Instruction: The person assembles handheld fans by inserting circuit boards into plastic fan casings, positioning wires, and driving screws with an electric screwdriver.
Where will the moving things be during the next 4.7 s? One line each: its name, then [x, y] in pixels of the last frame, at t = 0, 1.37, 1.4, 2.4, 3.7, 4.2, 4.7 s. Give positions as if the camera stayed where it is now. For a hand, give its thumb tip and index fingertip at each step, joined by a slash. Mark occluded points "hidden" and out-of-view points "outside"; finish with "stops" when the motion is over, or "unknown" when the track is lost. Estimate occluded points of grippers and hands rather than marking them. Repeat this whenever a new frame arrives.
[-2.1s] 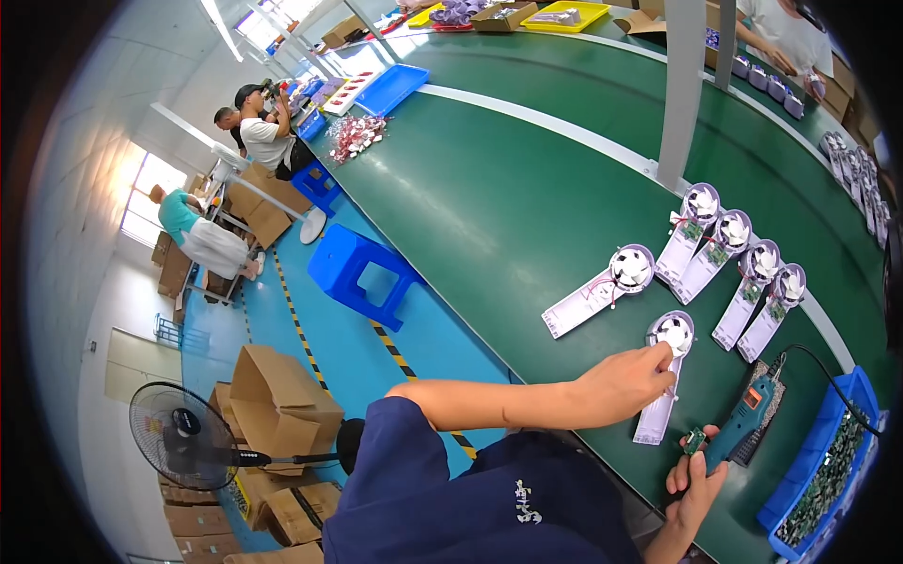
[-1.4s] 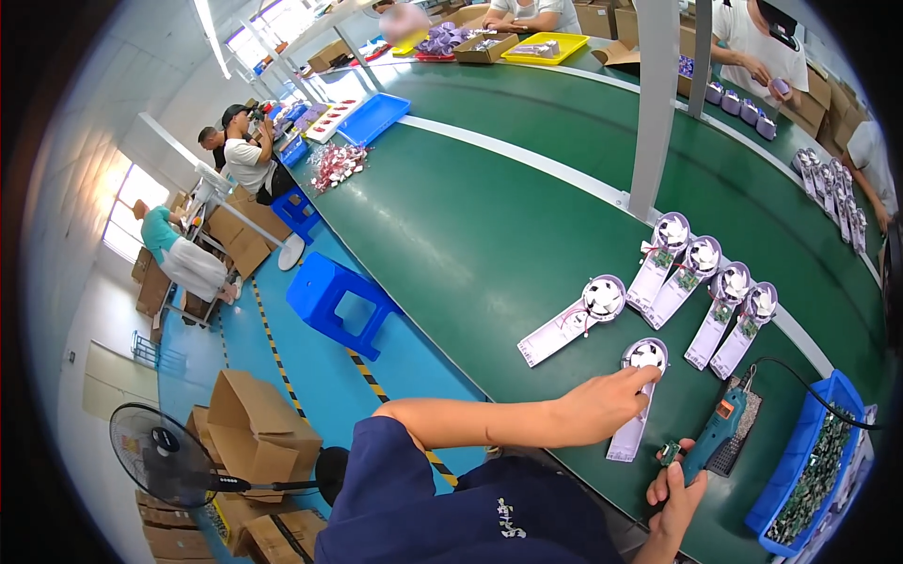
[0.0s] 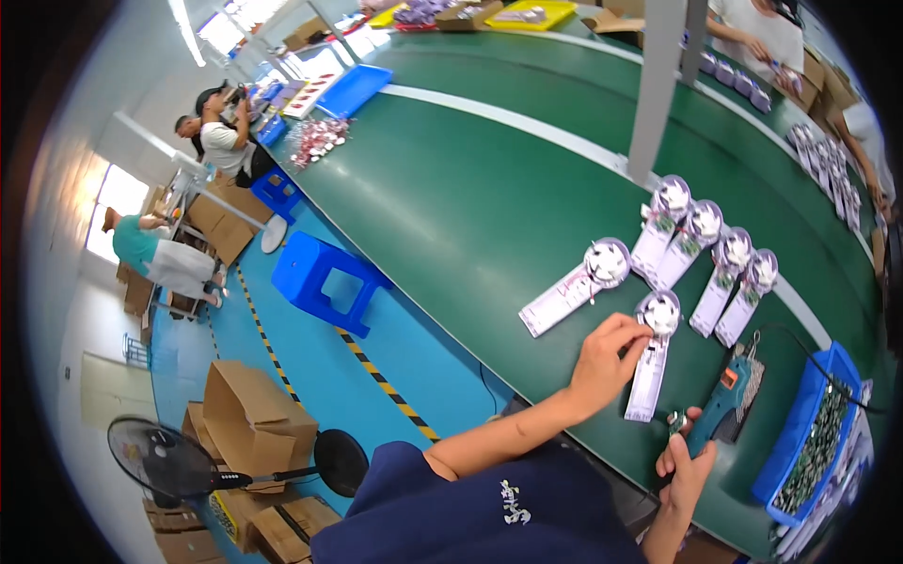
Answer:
teal electric screwdriver: [718, 405] [643, 372] [640, 372] [679, 347] [678, 348] [674, 348] [668, 344]
lilac handheld fan casing: [652, 352] [635, 382] [635, 383] [633, 375] [631, 373] stops
small green circuit board: [677, 422] hidden hidden [630, 382] stops
left hand: [645, 341]/[647, 332] [618, 367]/[618, 358] [617, 367]/[618, 357] [625, 369]/[619, 361] [622, 377]/[617, 365] [620, 377]/[616, 368] [618, 388]/[626, 363]
right hand: [671, 436]/[692, 410] [650, 414]/[672, 362] [648, 414]/[668, 362] [642, 384]/[664, 371] [640, 381]/[661, 371] [634, 384]/[657, 371] [632, 379]/[655, 370]

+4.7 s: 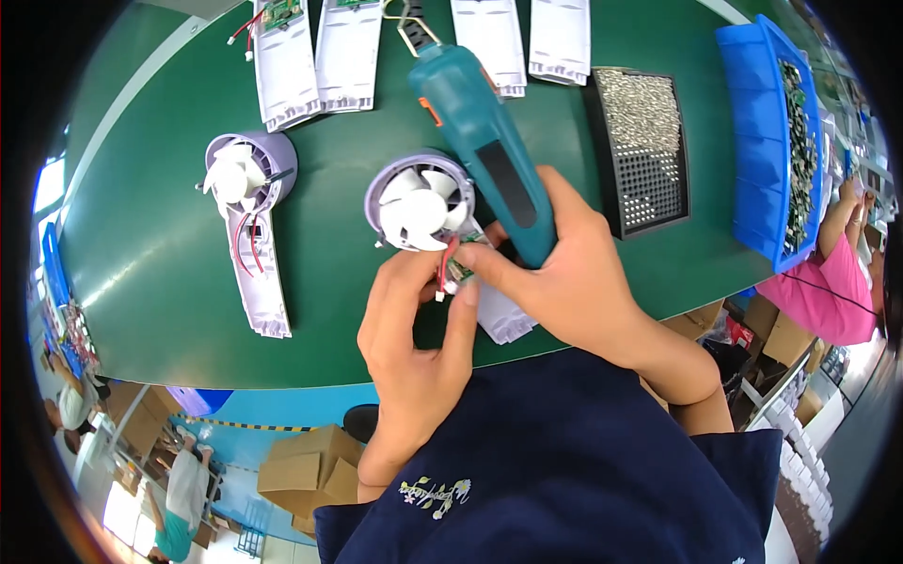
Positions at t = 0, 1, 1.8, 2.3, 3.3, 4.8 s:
teal electric screwdriver: [487, 152] [804, 280] [791, 346] [759, 356] [740, 419] [609, 197]
lilac handheld fan casing: [451, 248] [554, 207] [561, 210] [566, 214] [568, 212] [516, 236]
small green circuit board: [463, 262] [562, 218] [568, 219] [572, 228] [575, 223] [517, 245]
left hand: [462, 278]/[440, 243] [538, 244]/[543, 201] [546, 243]/[554, 199] [552, 250]/[559, 210] [563, 245]/[567, 203] [492, 253]/[478, 243]
right hand: [470, 254]/[498, 204] [818, 372]/[807, 247] [804, 445]/[817, 347] [757, 457]/[747, 346] [722, 461]/[691, 350] [577, 263]/[578, 220]

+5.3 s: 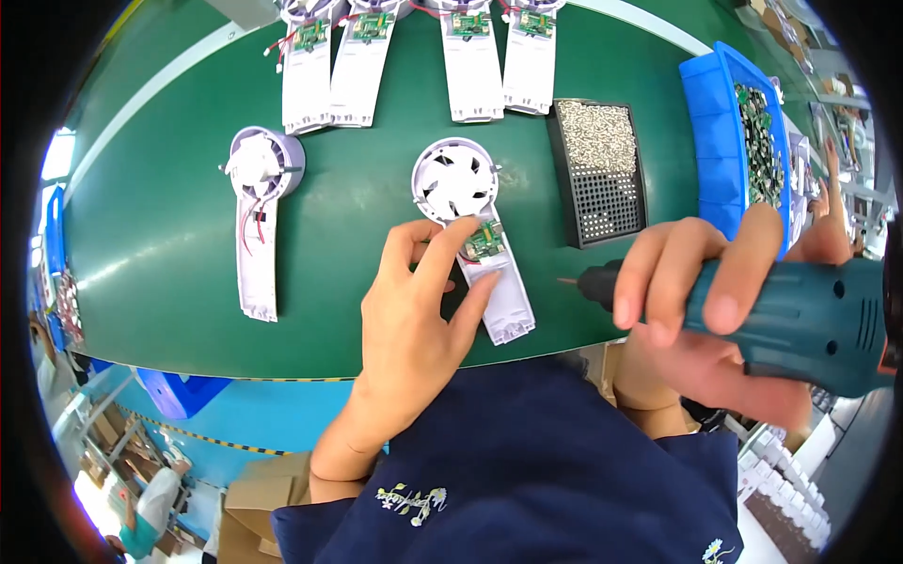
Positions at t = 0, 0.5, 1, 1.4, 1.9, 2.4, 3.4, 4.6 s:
teal electric screwdriver: [755, 313] [687, 325] [655, 338] [659, 339] [683, 329] hidden hidden [638, 340]
left hand: [477, 272]/[473, 226] [486, 266]/[481, 229] [489, 266]/[481, 228] [489, 263]/[481, 227] [479, 270]/[478, 226] [461, 240]/[473, 209] [465, 239]/[475, 204] [471, 261]/[477, 221]
right hand: [772, 457]/[843, 207] [710, 504]/[809, 297] [663, 522]/[797, 329] [655, 527]/[809, 358] [716, 500]/[825, 338] unknown

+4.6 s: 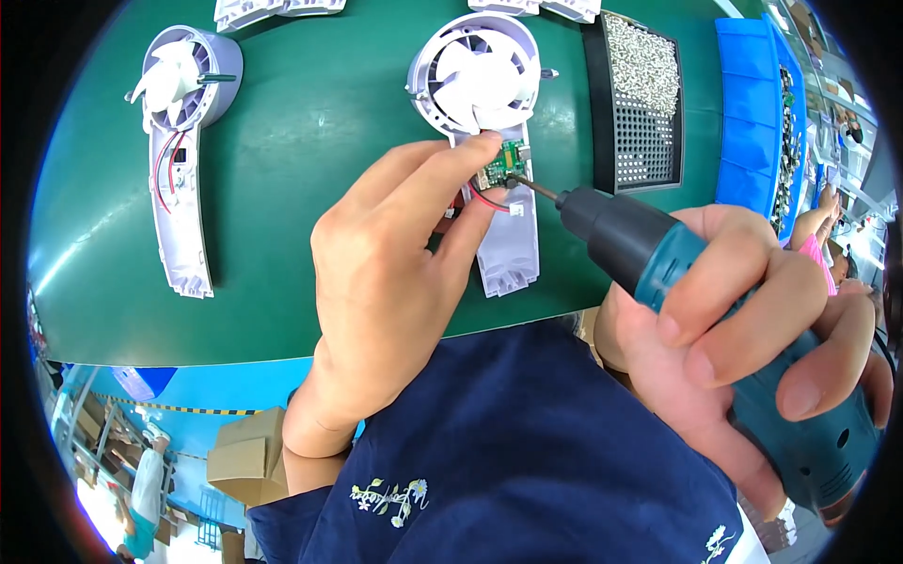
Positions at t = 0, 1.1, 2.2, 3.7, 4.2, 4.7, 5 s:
teal electric screwdriver: [741, 338] [824, 339] [582, 164] hidden [758, 147] [717, 190] [819, 231]
lilac handheld fan casing: [494, 155] [501, 151] [488, 156] outside outside outside outside
small green circuit board: [501, 165] [506, 157] [493, 166] hidden hidden outside outside
left hand: [479, 195]/[496, 140] [485, 185]/[496, 133] [446, 172]/[457, 132] outside outside [207, 186]/[164, 163] [174, 167]/[164, 131]

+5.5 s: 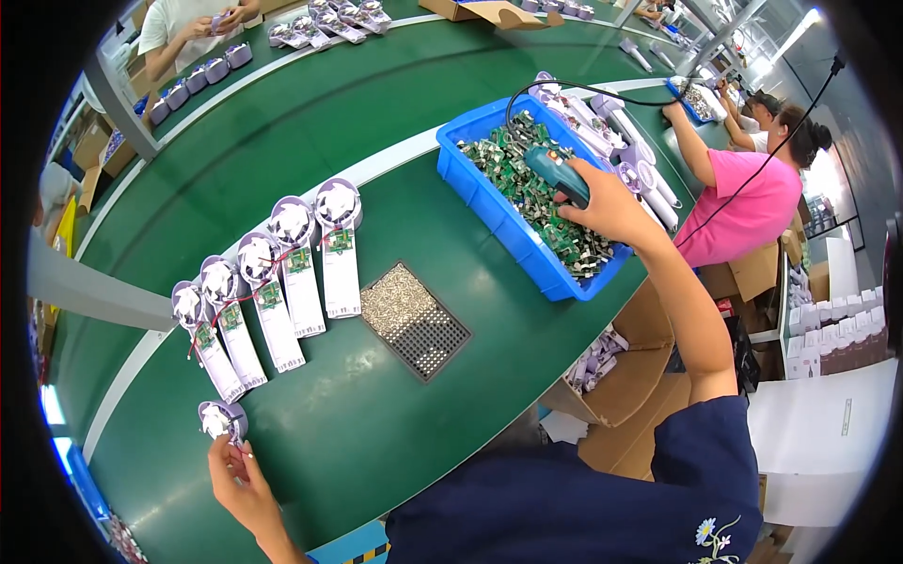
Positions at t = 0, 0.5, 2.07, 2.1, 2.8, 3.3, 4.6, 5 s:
teal electric screwdriver: [567, 180] [593, 199] [416, 389] [418, 385] [421, 390] [413, 396] [395, 380] [538, 365]
lilac handheld fan casing: [231, 446] [298, 456] [369, 420] [371, 417] [385, 420] [372, 425] stops
small green circuit board: hidden hidden [401, 432] [401, 429] [400, 434] [387, 432] [381, 426] [374, 422]
left hand: [239, 450]/[232, 436] [304, 460]/[302, 444] [396, 445]/[383, 431] [397, 443]/[385, 429] [397, 448]/[388, 437] [360, 435]/[350, 429] [377, 441]/[361, 428] [380, 439]/[361, 422]
right hand: [564, 212]/[560, 175] [560, 214]/[562, 184] [410, 442]/[385, 386] [409, 439]/[387, 382] [408, 438]/[392, 385] [402, 444]/[389, 387] [382, 422]/[388, 393] [603, 376]/[498, 319]

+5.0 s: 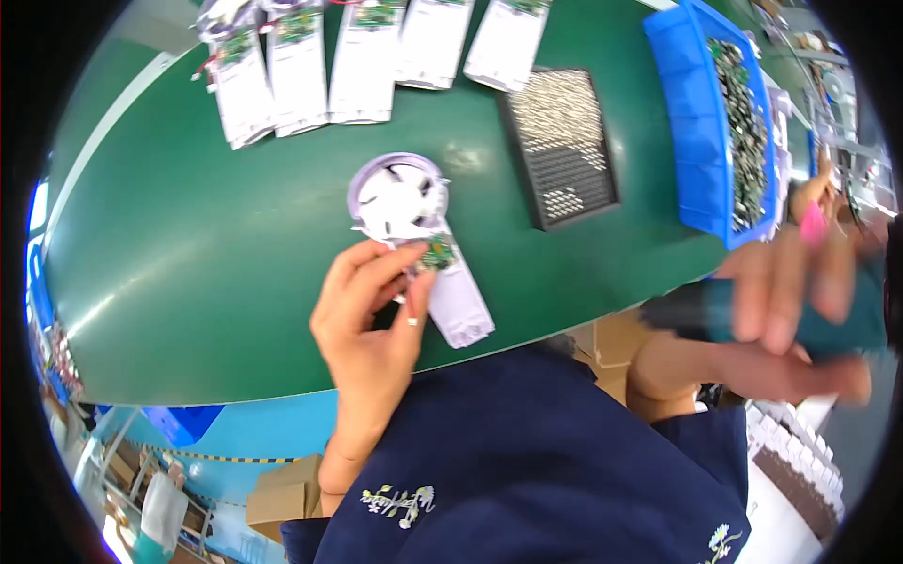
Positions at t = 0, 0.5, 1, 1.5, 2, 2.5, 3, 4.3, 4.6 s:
teal electric screwdriver: [790, 313] [750, 243] [748, 265] [699, 308] [659, 344] [724, 328] [658, 171] stops
lilac handheld fan casing: [426, 248] [447, 228] [451, 231] [463, 228] [464, 231] [469, 223] [462, 237] [418, 234] [402, 227]
small green circuit board: [435, 252] [455, 233] [460, 236] [471, 233] [472, 236] [476, 227] [467, 244] [423, 232] [404, 227]
left hand: [429, 278]/[418, 247] [444, 260]/[438, 229] [449, 259]/[441, 229] [460, 253]/[453, 222] [462, 258]/[456, 226] [469, 248]/[464, 215] [450, 256]/[443, 228] [412, 253]/[389, 227] [394, 253]/[374, 220]
right hand: [831, 363]/[788, 239] [779, 342]/[771, 194] [763, 360]/[746, 213] [772, 424]/[756, 282] [698, 446]/[681, 322] [772, 422]/[748, 269] [643, 234]/[668, 202] [426, 258]/[416, 242] [412, 260]/[404, 245]

